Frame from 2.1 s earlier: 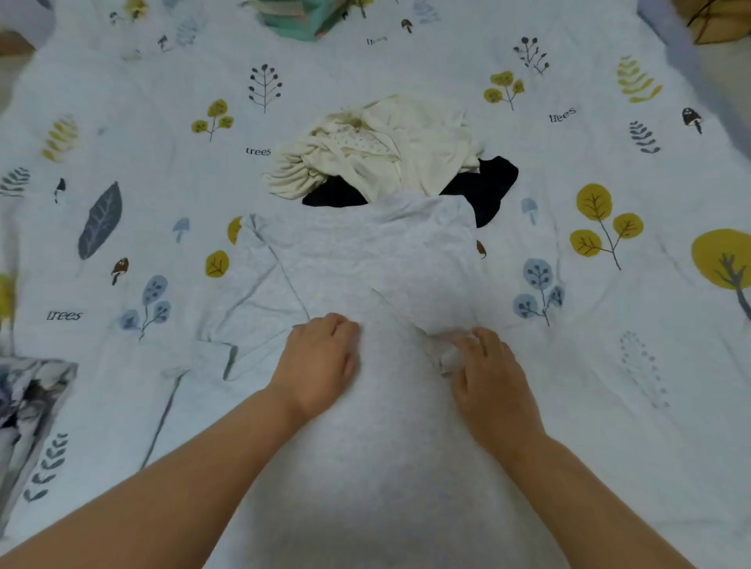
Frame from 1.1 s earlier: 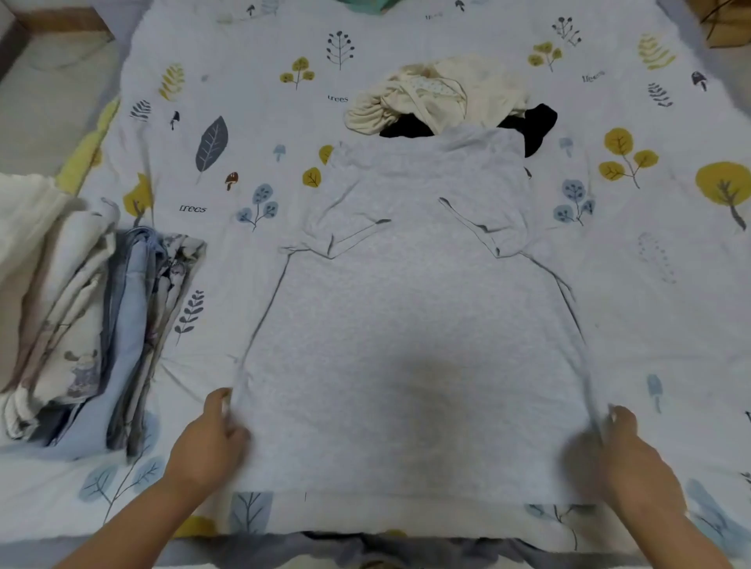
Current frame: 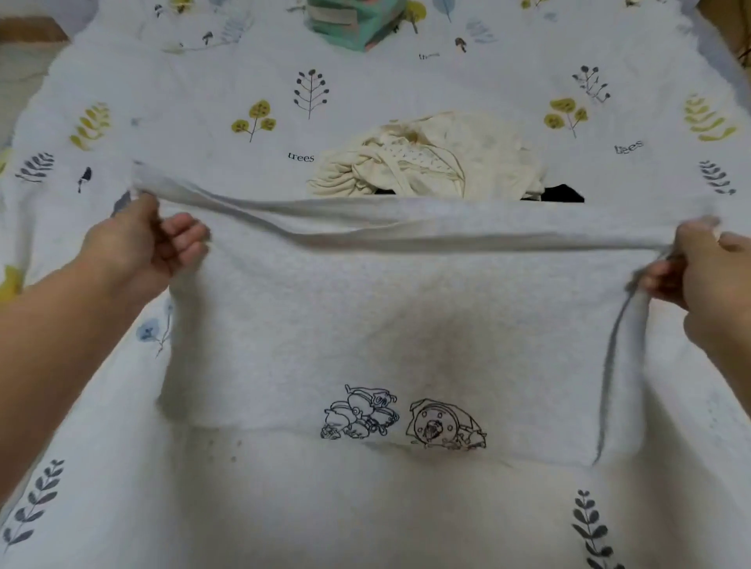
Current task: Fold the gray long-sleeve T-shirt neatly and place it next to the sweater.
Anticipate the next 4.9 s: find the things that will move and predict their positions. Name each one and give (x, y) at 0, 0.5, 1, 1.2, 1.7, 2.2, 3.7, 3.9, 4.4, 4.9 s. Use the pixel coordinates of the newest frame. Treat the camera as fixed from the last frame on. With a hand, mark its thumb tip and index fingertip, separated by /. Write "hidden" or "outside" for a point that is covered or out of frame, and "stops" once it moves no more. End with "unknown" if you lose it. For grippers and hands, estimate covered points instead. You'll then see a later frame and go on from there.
gray printed T-shirt: (405, 328) (405, 326) (414, 325) (410, 325) (394, 439) (386, 423) (319, 421) (279, 424) stops
left hand: (149, 196)/(166, 212) (329, 351)/(317, 321) (303, 440)/(320, 371) (248, 445)/(299, 373) outside/(331, 492) (465, 487)/(455, 426) (323, 372)/(331, 370) (214, 371)/(238, 381) (234, 343)/(244, 314) (229, 476)/(240, 419)
right hand: (686, 224)/(681, 246) (483, 360)/(494, 326) (483, 466)/(458, 389) (498, 465)/(475, 402) (497, 552)/(490, 470) (644, 523)/(653, 533) (284, 503)/(269, 523) (210, 511)/(192, 540) (211, 545)/(204, 540) (302, 483)/(328, 427)

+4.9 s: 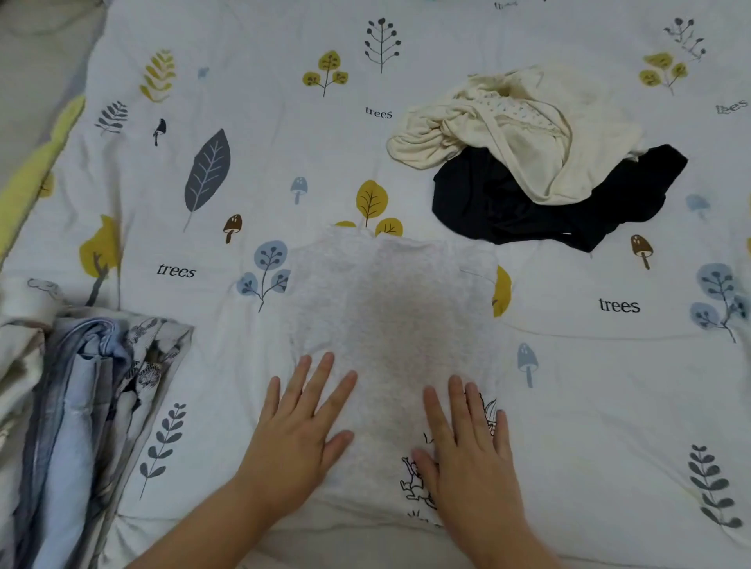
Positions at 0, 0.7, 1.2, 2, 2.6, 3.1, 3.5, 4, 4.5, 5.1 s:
gray printed T-shirt: (390, 370) (396, 369) (420, 294) (405, 294) (409, 293) (419, 308) (101, 295) hidden outside outside
left hand: (350, 420)/(350, 369) (309, 476)/(328, 435) (343, 231)/(339, 226) (389, 278)/(374, 234) (362, 286)/(312, 238) (355, 309)/(309, 234) outside unknown
right hand: (422, 429)/(434, 380) (473, 537)/(463, 478) (526, 253)/(516, 275) (424, 289)/(443, 248) (465, 300)/(493, 267) (492, 305)/(501, 258) (347, 195)/(331, 30) unknown

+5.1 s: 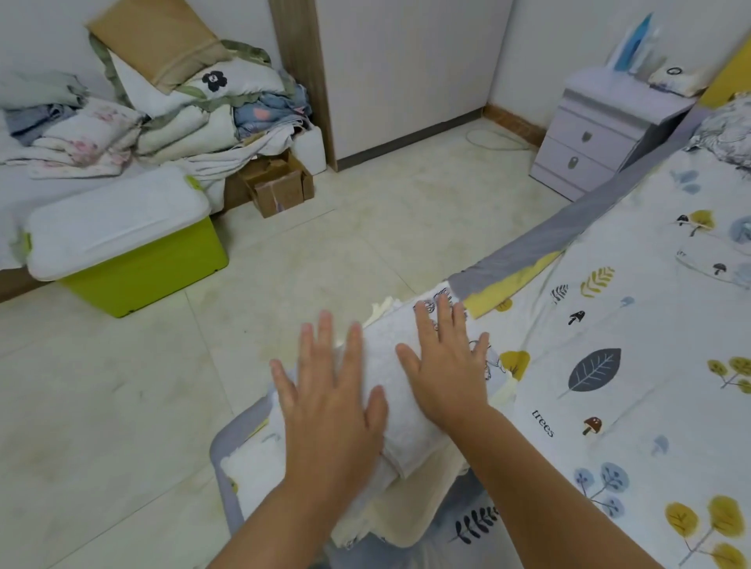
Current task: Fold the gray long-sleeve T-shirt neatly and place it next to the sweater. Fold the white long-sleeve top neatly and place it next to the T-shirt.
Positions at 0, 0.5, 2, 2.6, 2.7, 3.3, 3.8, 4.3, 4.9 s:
gray printed T-shirt: (385, 393) (412, 398) hidden hidden hidden hidden hidden hidden hidden
left hand: (375, 384)/(354, 335) (394, 374)/(388, 348) outside outside outside outside unknown
right hand: (404, 333)/(425, 293) (435, 346)/(444, 322) outside outside outside unknown

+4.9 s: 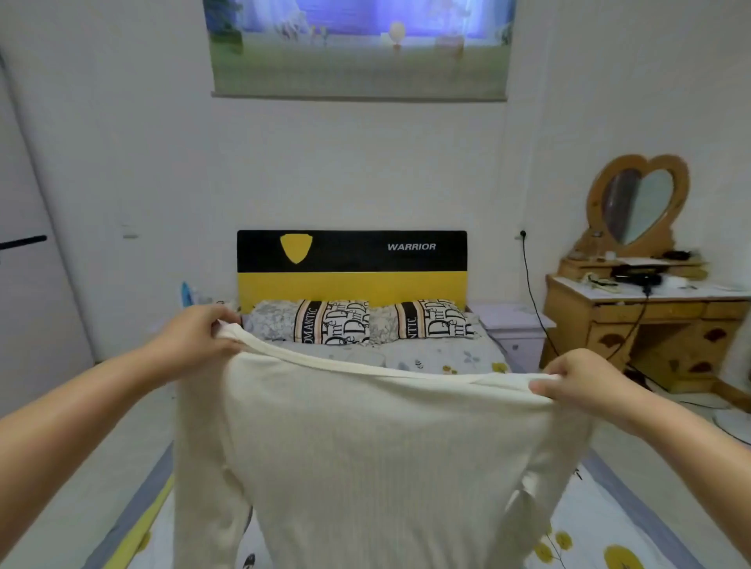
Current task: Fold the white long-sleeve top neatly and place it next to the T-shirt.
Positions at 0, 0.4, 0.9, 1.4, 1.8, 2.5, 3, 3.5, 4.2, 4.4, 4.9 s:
cream-white long-sleeve top: (381, 481) (391, 469) (440, 537) outside outside outside outside outside outside outside outside
left hand: (241, 344)/(243, 330) (252, 317)/(236, 338) (280, 418)/(260, 435) (200, 481)/(206, 486) (295, 482)/(287, 497) (325, 495)/(320, 501) outside outside outside outside outside
right hand: (522, 380)/(545, 398) (559, 345)/(549, 358) (589, 381)/(579, 392) (691, 472)/(665, 475) (560, 482)/(560, 503) (462, 485)/(461, 491) outside/(423, 564) outside outside outside outside

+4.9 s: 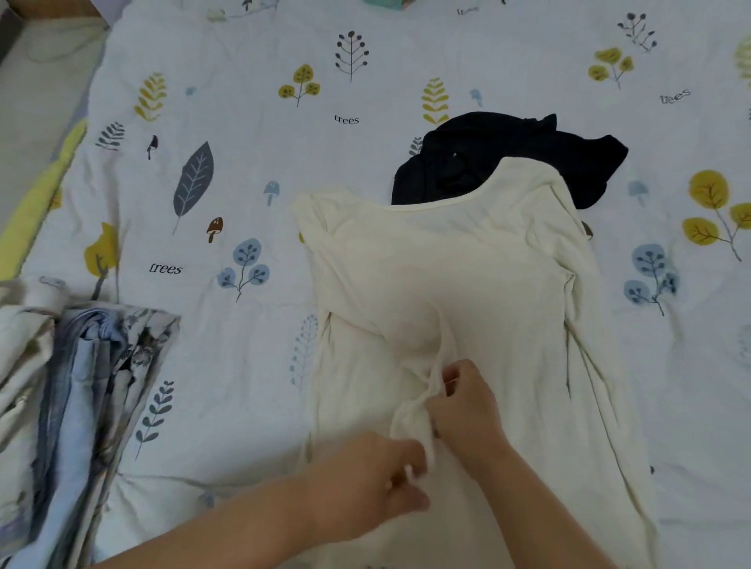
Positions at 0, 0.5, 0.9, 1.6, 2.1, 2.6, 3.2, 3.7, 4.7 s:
cream-white long-sleeve top: (452, 375) (445, 383) (434, 367) (431, 367) (431, 369) (458, 362) (434, 370) (435, 374) (432, 346)
left hand: (434, 484)/(428, 467) (353, 289)/(371, 249) (320, 246)/(318, 244) (310, 217)/(301, 206) (455, 335)/(438, 301) (570, 344)/(577, 352) (441, 323)/(427, 323) (438, 348)/(450, 356) (353, 376)/(350, 392)
right hand: (431, 401)/(436, 381) (471, 454)/(489, 459) (511, 436)/(509, 426) (567, 443)/(576, 439) (551, 416)/(551, 396) (686, 397)/(693, 410) (486, 442)/(493, 398) (453, 517)/(470, 472) (553, 168)/(555, 181)

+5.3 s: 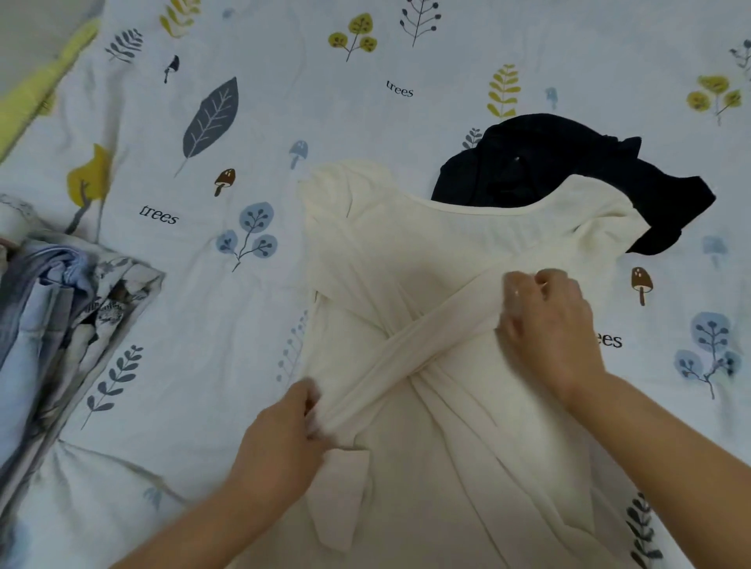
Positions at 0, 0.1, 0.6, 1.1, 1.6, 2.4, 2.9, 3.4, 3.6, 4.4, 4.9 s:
cream-white long-sleeve top: (446, 375) (442, 379) (437, 390) (433, 409) (434, 394) (449, 349) (461, 308) (461, 273) (456, 274) (438, 381) (429, 365)
left hand: (323, 428)/(323, 405) (324, 466)/(354, 427) (269, 504)/(292, 461) (296, 547)/(309, 474) outside/(292, 518) (313, 342)/(303, 342) (303, 279)/(319, 265) (336, 190)/(286, 170) (355, 261)/(306, 241) (307, 281)/(294, 305) (369, 324)/(357, 280)
right hand: (515, 322)/(515, 287) (508, 333)/(509, 298) (407, 405)/(419, 354) (468, 502)/(472, 441) outside/(549, 554) (602, 402)/(597, 411) (626, 350)/(631, 358) (604, 253)/(641, 250) (559, 298)/(588, 304) (583, 345)/(597, 371) (495, 355)/(523, 309)

